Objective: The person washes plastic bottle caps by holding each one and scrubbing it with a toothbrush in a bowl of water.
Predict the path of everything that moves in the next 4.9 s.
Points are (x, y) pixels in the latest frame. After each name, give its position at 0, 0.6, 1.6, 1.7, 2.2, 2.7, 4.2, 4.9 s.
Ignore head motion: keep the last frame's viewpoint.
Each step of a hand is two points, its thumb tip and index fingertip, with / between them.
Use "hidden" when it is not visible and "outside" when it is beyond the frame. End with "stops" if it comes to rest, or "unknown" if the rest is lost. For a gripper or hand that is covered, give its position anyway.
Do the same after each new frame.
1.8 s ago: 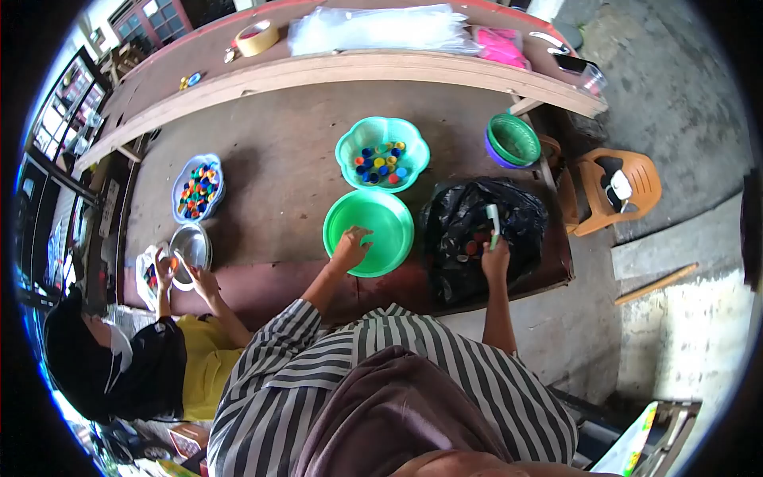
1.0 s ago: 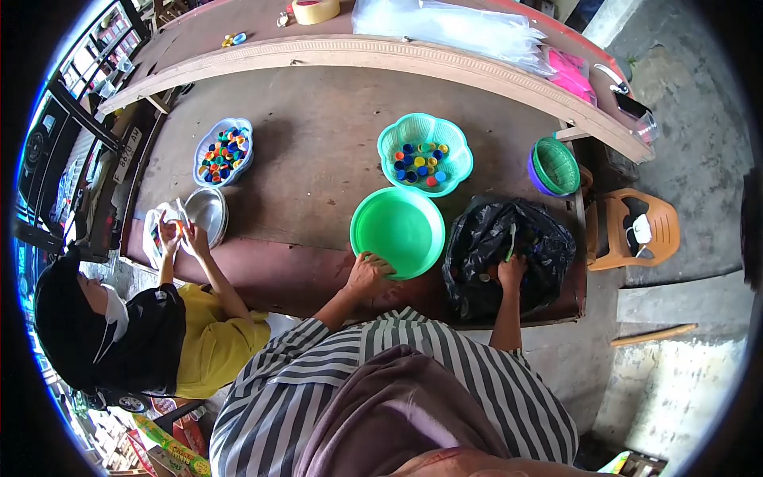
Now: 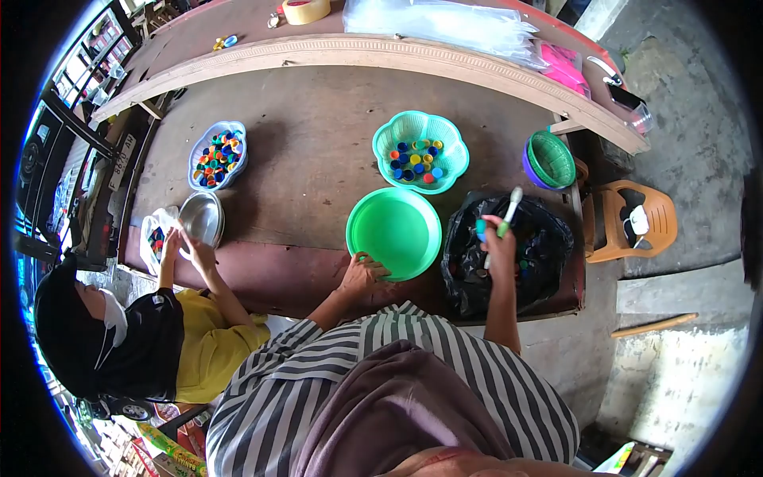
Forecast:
white and green toothbrush: (505, 222) (406, 217) (411, 216) (412, 218) (403, 231) (398, 239) (411, 227) (407, 235)
brown bottle cap: hidden hidden (395, 252) (395, 252) (389, 245) (385, 237) stops
light blue bottle cap: (482, 227) (384, 254) stops
yellow bottle cap: hidden (383, 225) hidden hidden (421, 212) stops
left hand: (387, 284)/(387, 273) (394, 291)/(392, 278) (382, 238)/(387, 224) (389, 240)/(392, 224) (395, 255)/(392, 242) (378, 224)/(388, 230) (384, 233)/(381, 230) (383, 232)/(382, 228)
right hand: (488, 225)/(484, 218) (393, 228)/(390, 228) (401, 230)/(409, 220) (402, 233)/(411, 224) (410, 247)/(412, 229) (409, 261)/(412, 239) (418, 251)/(418, 230) (416, 255)/(417, 233)

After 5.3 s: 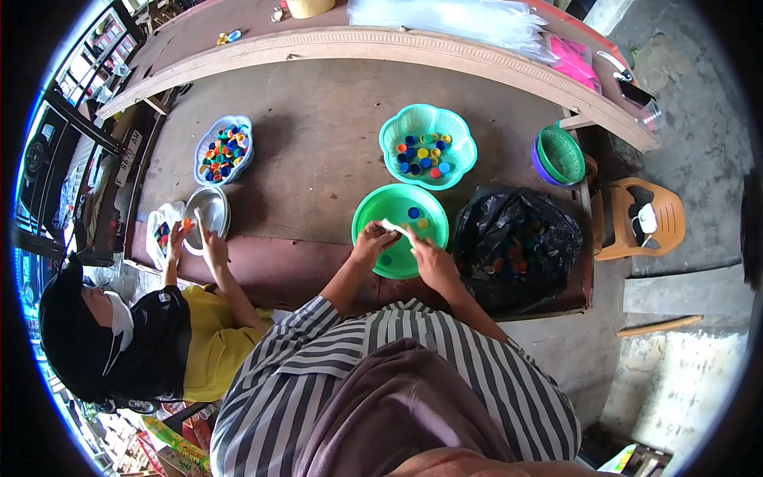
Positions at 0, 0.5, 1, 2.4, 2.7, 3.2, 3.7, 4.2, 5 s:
white and green toothbrush: (404, 233) (409, 232) (417, 228) (417, 239) (420, 231) (419, 237) (420, 235) (414, 237) (420, 228)
left hand: (392, 231)/(389, 226) (388, 227)/(390, 224) (391, 228)/(393, 222) (385, 215)/(403, 219) (382, 217)/(401, 223) (384, 219)/(398, 229) (384, 218)/(402, 223) (380, 214)/(395, 225) (384, 216)/(402, 221)
right hand: (415, 253)/(412, 230) (418, 252)/(417, 229) (426, 247)/(425, 225) (414, 260)/(418, 236) (424, 256)/(430, 232) (421, 258)/(422, 237) (422, 258)/(425, 234) (420, 259)/(422, 236) (425, 253)/(430, 229)

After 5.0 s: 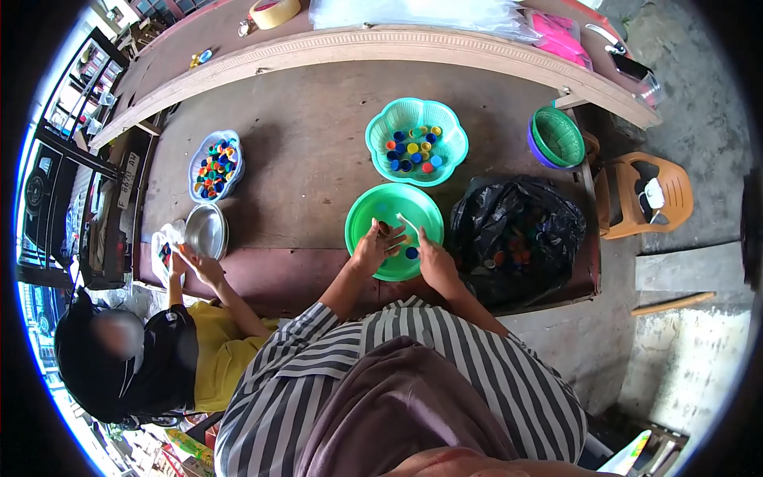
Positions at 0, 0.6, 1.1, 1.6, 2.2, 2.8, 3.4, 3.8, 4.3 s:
white and green toothbrush: (412, 228) (409, 227) (411, 227) (415, 226) (402, 235) (412, 231) (429, 220) (434, 223) (424, 224)
brown bottle cap: (381, 228) (388, 231) (389, 231) (386, 228) (386, 236) (391, 235) (405, 159) stops
light blue bottle cap: (395, 204) (395, 204) (395, 204) (395, 204) (395, 204) (395, 204) (395, 204) (402, 207) (398, 222)
left hand: (375, 218)/(394, 222) (392, 233)/(389, 222) (390, 234)/(389, 228) (386, 229)/(385, 223) (388, 231)/(387, 225) (389, 232)/(387, 226) (408, 163)/(408, 156) (403, 208)/(403, 196) (402, 223)/(403, 215)
right hand: (420, 253)/(423, 228) (420, 252)/(418, 229) (424, 248)/(423, 226) (422, 250)/(420, 227) (419, 254)/(416, 231) (422, 255)/(419, 233) (440, 244)/(439, 225) (443, 243)/(443, 224) (434, 246)/(436, 226)

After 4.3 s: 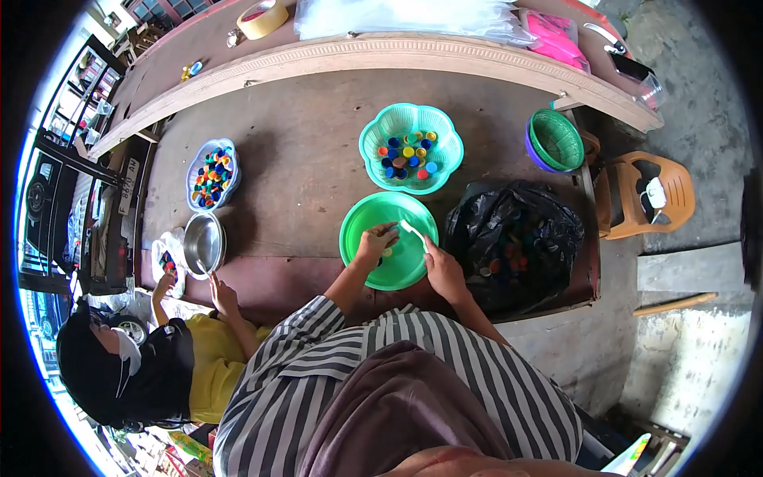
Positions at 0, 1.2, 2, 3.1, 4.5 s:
white and green toothbrush: (417, 234) (397, 248) (397, 248) (402, 239) (405, 232)
light blue bottle cap: (392, 231) (377, 244) (378, 241) stops
left hand: (396, 232)/(397, 223) (385, 244)/(382, 236) stops
right hand: (428, 255)/(430, 236) (414, 268)/(412, 246) (416, 265)/(411, 243) (421, 258)/(414, 238) (423, 251)/(415, 234)

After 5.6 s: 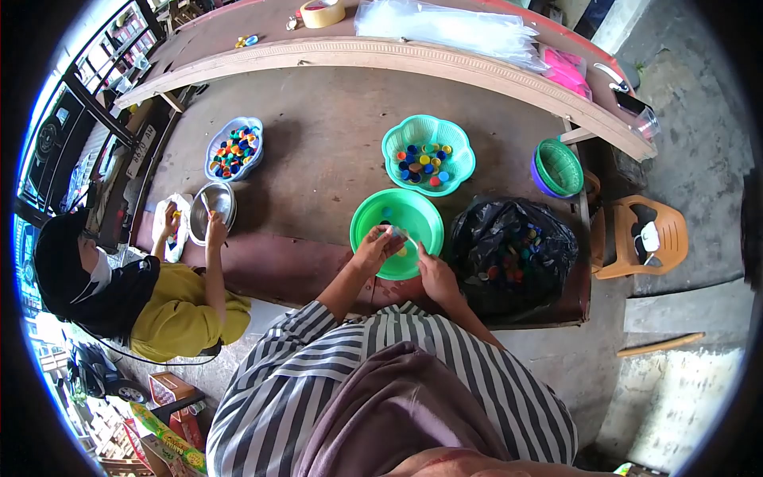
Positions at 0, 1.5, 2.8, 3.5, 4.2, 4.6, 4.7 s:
white and green toothbrush: (412, 242) (448, 219) (415, 233) (409, 242) (409, 239) stops
light blue bottle cap: (393, 233) (418, 165) hidden hidden hidden hidden hidden
left hand: (388, 229)/(391, 229) (420, 171)/(417, 159) (385, 227)/(392, 226) (396, 243)/(392, 227) (397, 236)/(394, 227) (381, 224)/(394, 224) (381, 222)/(394, 224)
right hand: (421, 263)/(422, 241) (451, 241)/(456, 223) (422, 258)/(426, 237) stops

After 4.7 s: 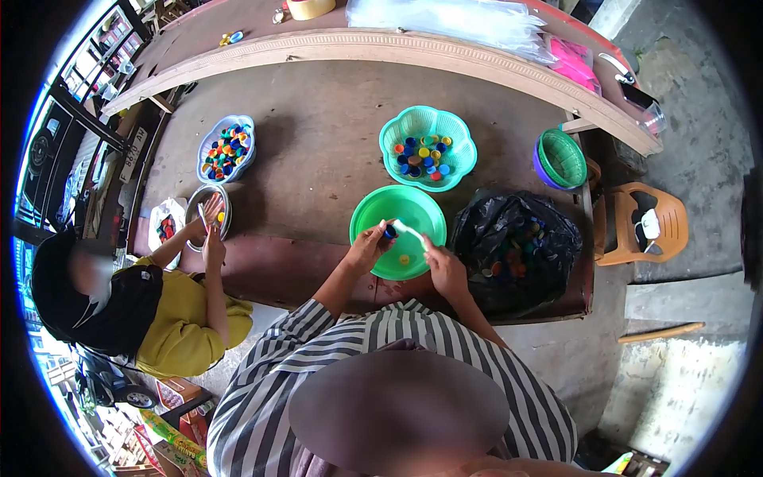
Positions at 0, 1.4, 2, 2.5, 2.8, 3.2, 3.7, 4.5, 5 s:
left hand: (382, 222)/(395, 223) (399, 240)/(400, 227) (398, 235)/(398, 225) (397, 234)/(397, 223) (395, 235)/(395, 225) (396, 238)/(396, 228) (395, 234)/(398, 225) (388, 222)/(401, 225) (387, 222)/(399, 222)

